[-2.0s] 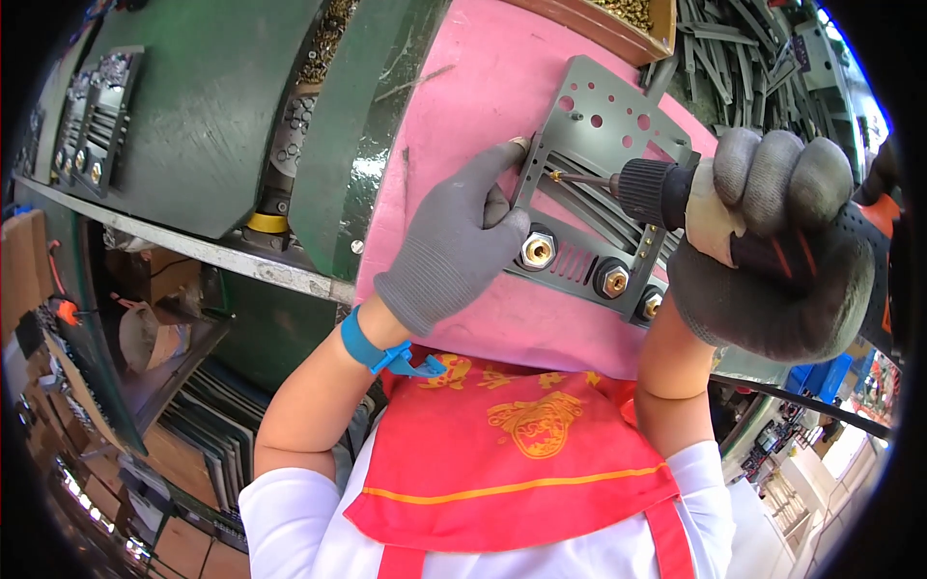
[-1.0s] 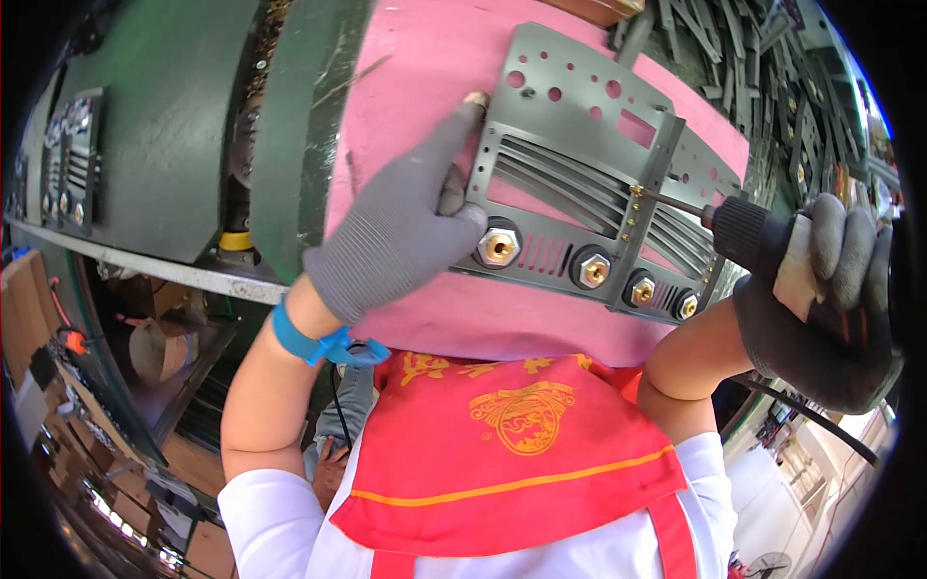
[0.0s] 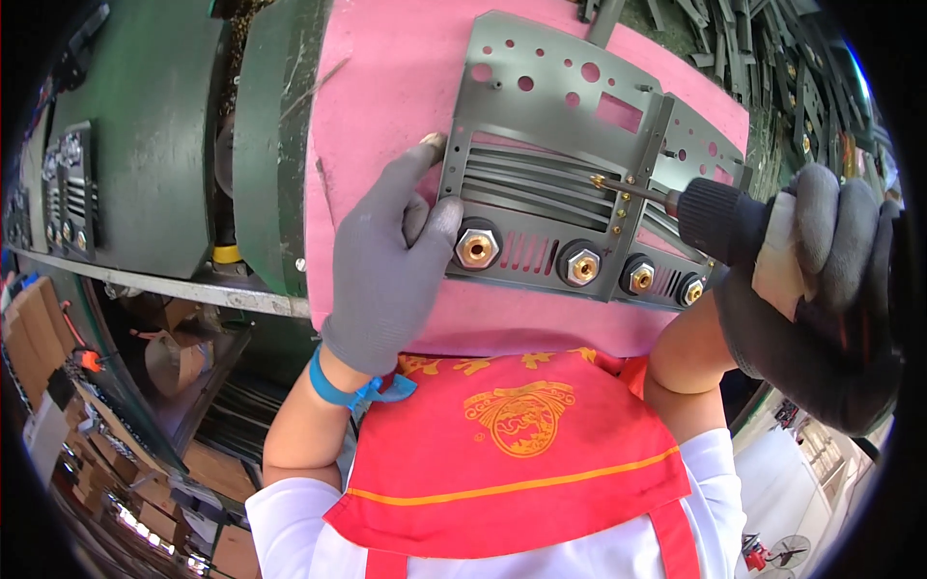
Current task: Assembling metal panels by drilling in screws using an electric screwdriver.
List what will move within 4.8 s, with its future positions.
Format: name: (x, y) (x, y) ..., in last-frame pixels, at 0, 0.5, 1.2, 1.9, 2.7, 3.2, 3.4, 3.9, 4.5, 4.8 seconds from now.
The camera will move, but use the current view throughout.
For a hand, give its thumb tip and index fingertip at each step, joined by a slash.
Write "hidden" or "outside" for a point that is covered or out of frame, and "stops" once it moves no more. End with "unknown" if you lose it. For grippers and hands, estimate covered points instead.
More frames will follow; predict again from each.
orange and black electric screwdriver: (789, 253) (593, 131) (476, 80) (784, 255) (774, 279) (715, 148) (692, 137) (587, 121) (733, 188) (705, 269)
grey vented metal panel: (550, 162) (560, 170) (560, 173) (560, 173) (560, 173) (556, 174) (557, 175) (542, 179) (533, 187) (533, 187)
small brass screw: (597, 181) (488, 132) hidden hidden hidden (483, 127) stops
small brass screw: hidden hidden hidden hidden (485, 158) (443, 150) (461, 145) (445, 154) (364, 117) (364, 117)
left hand: (444, 208)/(433, 143) (465, 203)/(462, 127) (395, 176)/(401, 131) (380, 111)/(461, 139) (383, 117)/(481, 178) (463, 214)/(446, 157) (458, 210)/(452, 160) (456, 203)/(450, 139) (374, 171)/(418, 142) (371, 145)/(453, 173)
right hand: (801, 300)/(891, 267) (657, 156)/(676, 48) outside/(502, 31) unknown

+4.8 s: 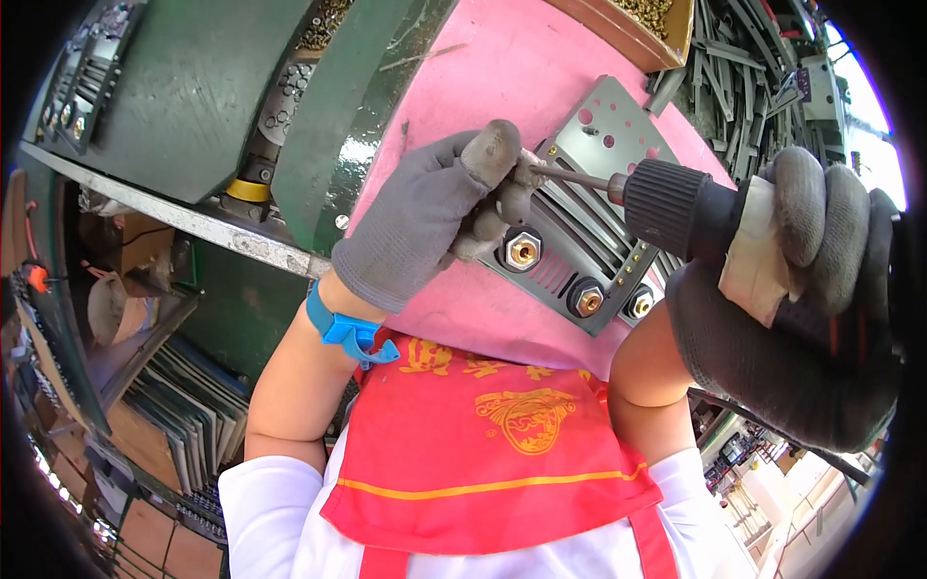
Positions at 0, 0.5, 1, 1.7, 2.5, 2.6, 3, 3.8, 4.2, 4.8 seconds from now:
orange and black electric screwdriver: (775, 253) (767, 256) (728, 227) (743, 256) (794, 353) (789, 360) (766, 350) (761, 335) (763, 329) (773, 366)
grey vented metal panel: (591, 210) (591, 210) (587, 208) (591, 216) (538, 156) stops
grey vented metal panel: (652, 285) (652, 285) (652, 285) (652, 285) (652, 285) (652, 285) (676, 270) (670, 273) stops
small brass screw: hidden (529, 168) (547, 174) (558, 191) (686, 283) (688, 290) (697, 295) (692, 293) hidden hidden
left hand: (503, 126)/(538, 177) (522, 123)/(551, 168) (513, 211)/(516, 163) (509, 212)/(513, 178) (582, 222)/(570, 152) (634, 294)/(647, 229) (622, 288)/(626, 230) (632, 285)/(631, 251) (624, 269)/(622, 247) (684, 238)/(672, 262)
right hand: (867, 343)/(852, 309) (866, 326)/(845, 294) (826, 285)/(795, 254) (822, 329)/(820, 315) (828, 377)/(807, 354) (823, 385)/(805, 361) (792, 416)/(791, 374) (793, 364)/(772, 340) (777, 368)/(762, 334) (812, 442)/(806, 420)

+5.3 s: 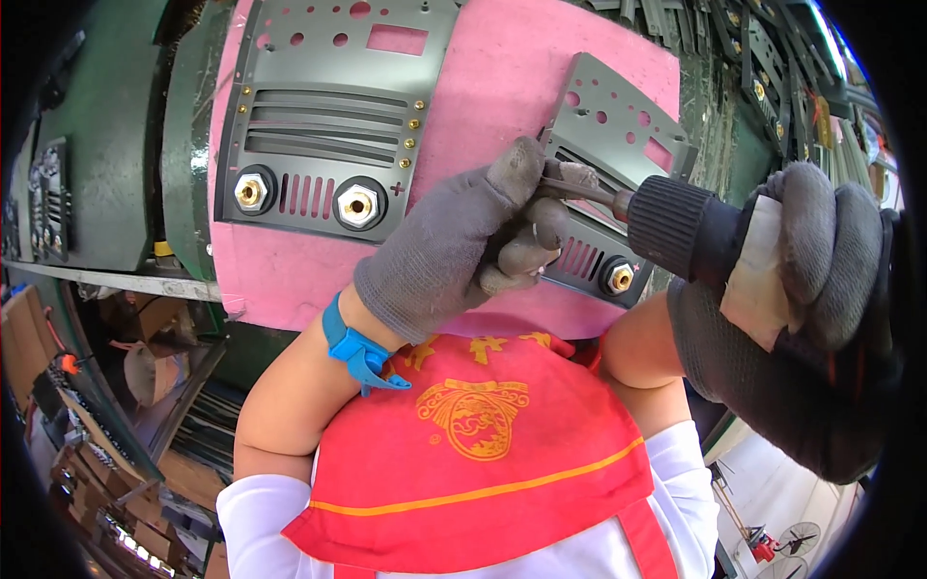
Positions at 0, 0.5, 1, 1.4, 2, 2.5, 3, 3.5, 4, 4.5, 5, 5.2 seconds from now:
orange and black electric screwdriver: (768, 268) (760, 234) (723, 193) (707, 192) (726, 218) (775, 253) (772, 250) (763, 243) (734, 171) (712, 162) (689, 139) (744, 188)
grey vented metal panel: (608, 181) (605, 185) (602, 185) (602, 185) (605, 187) (605, 187) (605, 187) (605, 187) (601, 184) (603, 184) (600, 186) (606, 199)
small brass screw: hidden (569, 169) (545, 158) (530, 171) hidden hidden hidden hidden hidden hidden hidden hidden
small brass screw: hidden hidden hidden hidden hidden (541, 178) (541, 172) (543, 175) (548, 141) (541, 148) hidden hidden
left hand: (513, 129)/(581, 198) (537, 223)/(530, 152) (531, 214)/(530, 158) (535, 209)/(529, 166) (508, 173)/(521, 145) (530, 140)/(536, 131) (524, 125)/(553, 140) (534, 130)/(553, 126) (536, 198)/(530, 147) (539, 188)/(538, 147) (541, 187)/(535, 146) (480, 202)/(469, 137)
right hand: (853, 418)/(843, 374) (854, 322)/(838, 284) (809, 251)/(787, 226) (801, 245)/(770, 233) (812, 319)/(788, 252) (839, 395)/(845, 338) (838, 374)/(841, 327) (841, 353)/(845, 327) (834, 242)/(823, 225) (804, 185)/(763, 177) (742, 166)/(701, 138) (766, 275)/(746, 186)

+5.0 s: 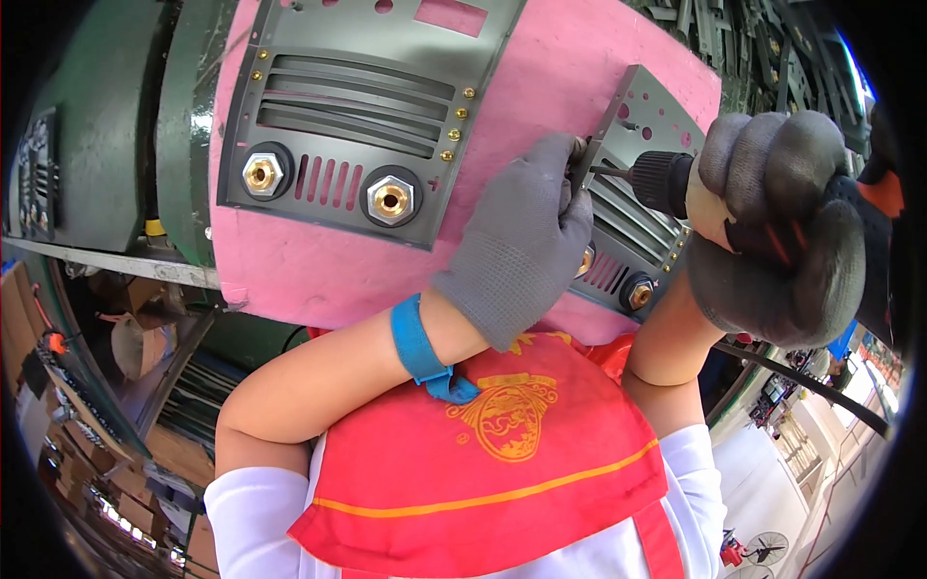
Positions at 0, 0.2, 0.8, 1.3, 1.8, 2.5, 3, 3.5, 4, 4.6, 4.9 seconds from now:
orange and black electric screwdriver: (775, 217) (804, 268) (733, 198) (673, 128) outside hidden hidden hidden hidden hidden (823, 500)
grey vented metal panel: (358, 100) (358, 100) (453, 104) (455, 109) (468, 148) (479, 113) stops
grey vented metal panel: (637, 200) (631, 221) stops
small brass screw: hidden hidden hidden hidden hidden hidden hidden hidden hidden (405, 136) (386, 136)
left hand: (581, 194)/(579, 151) (535, 212)/(533, 142) (362, 170)/(339, 101) (374, 168)/(352, 106) (386, 177)/(365, 105) outside outside unknown
right hand: (816, 263)/(781, 215) (804, 349)/(804, 264) (767, 161)/(644, 94) (757, 44)/(636, 75) unknown

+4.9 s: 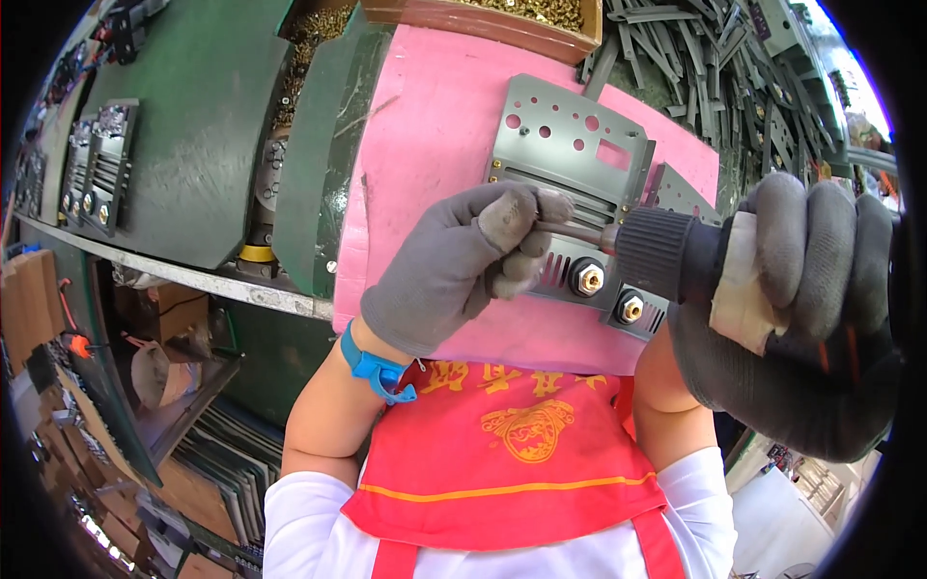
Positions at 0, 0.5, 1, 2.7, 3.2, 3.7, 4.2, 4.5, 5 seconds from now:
orange and black electric screwdriver: (768, 289) (757, 280) (661, 192) (565, 193) (633, 215) (670, 230) (669, 241) (672, 186) (581, 175)
small brass screw: (529, 205) (512, 202) (493, 199) (446, 219) hidden hidden hidden hidden hidden
left hand: (516, 183)/(560, 218) (488, 180)/(543, 210) (490, 256)/(471, 198) (439, 202)/(467, 186) (440, 165)/(497, 196) (435, 159)/(509, 198) (442, 173)/(521, 196) (462, 210)/(461, 183) (491, 230)/(485, 179)
right hand: (859, 421)/(853, 329) (852, 395)/(839, 291) (820, 254)/(774, 203) (659, 143)/(652, 179) (730, 203)/(712, 228) (803, 292)/(787, 289) (808, 282)/(798, 264) (820, 244)/(796, 216) (696, 111)/(578, 115)

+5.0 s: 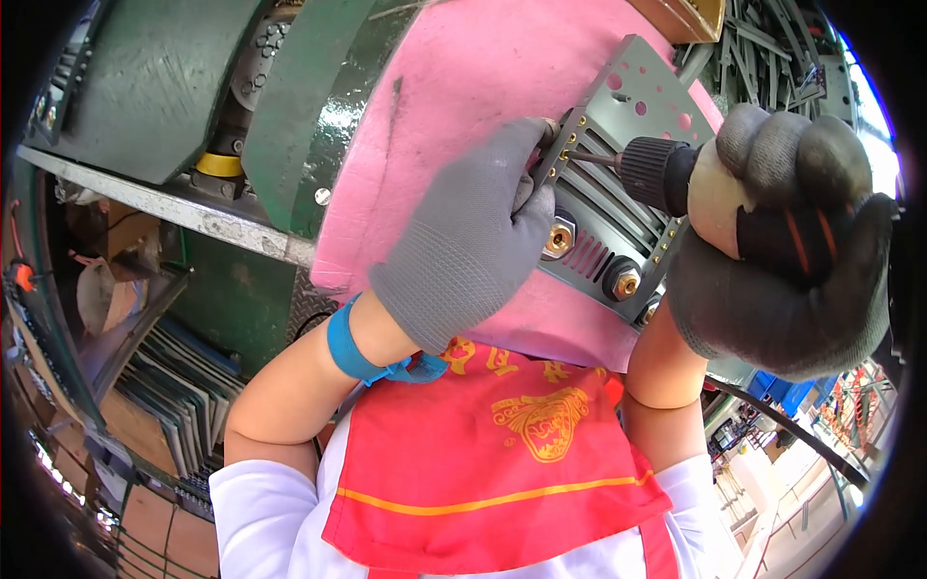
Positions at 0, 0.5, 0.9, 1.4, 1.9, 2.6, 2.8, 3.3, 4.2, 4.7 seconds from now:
orange and black electric screwdriver: (760, 214) (749, 198) (809, 363) (800, 405) (806, 388) (796, 314) (795, 307) (823, 338) (822, 354) (839, 337)
grey vented metal panel: (620, 181) (621, 187) (585, 134) (600, 141) (600, 141) (600, 141) (600, 141) (600, 141) (600, 141) (498, 100)
grey vented metal panel: (652, 308) (652, 308) (652, 308) (652, 308) (652, 308) (702, 272) (703, 273) (716, 282) (676, 258) (676, 258)
small brass screw: hidden hidden hidden (698, 282) (718, 278) (749, 271) (742, 268) hidden hidden hidden
left hand: (540, 192)/(547, 128) (543, 188)/(546, 128) (462, 89)/(484, 69) (722, 258)/(691, 289) (723, 246)/(710, 279) (656, 259)/(664, 210) (657, 258)/(666, 213) (674, 259)/(684, 212) outside (391, 73)/(374, 29)

